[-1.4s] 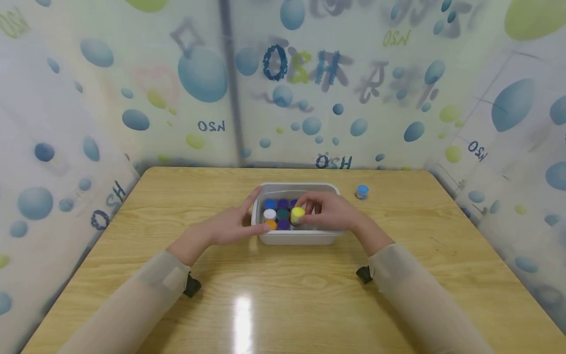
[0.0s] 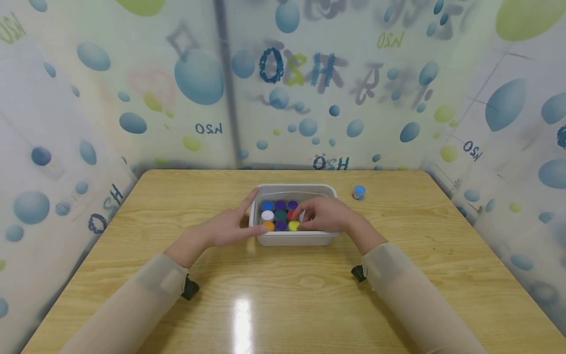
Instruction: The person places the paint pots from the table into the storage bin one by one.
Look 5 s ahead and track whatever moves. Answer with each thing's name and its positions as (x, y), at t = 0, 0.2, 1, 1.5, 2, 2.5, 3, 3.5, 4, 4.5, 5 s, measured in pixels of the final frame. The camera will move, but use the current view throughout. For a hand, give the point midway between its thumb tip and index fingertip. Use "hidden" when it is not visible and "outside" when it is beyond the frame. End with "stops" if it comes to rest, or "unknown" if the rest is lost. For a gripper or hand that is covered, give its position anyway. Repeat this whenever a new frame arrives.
paint pot with light blue lid: (359, 192) (359, 192) (359, 192) (359, 192) (359, 192) (358, 191) (358, 192) (357, 190) (342, 179) (314, 194) (306, 199)
right hand: (291, 226) (291, 225) (318, 200) (352, 203) (359, 195) (357, 189) (354, 191) (353, 189) (339, 180) (312, 195) (303, 198)

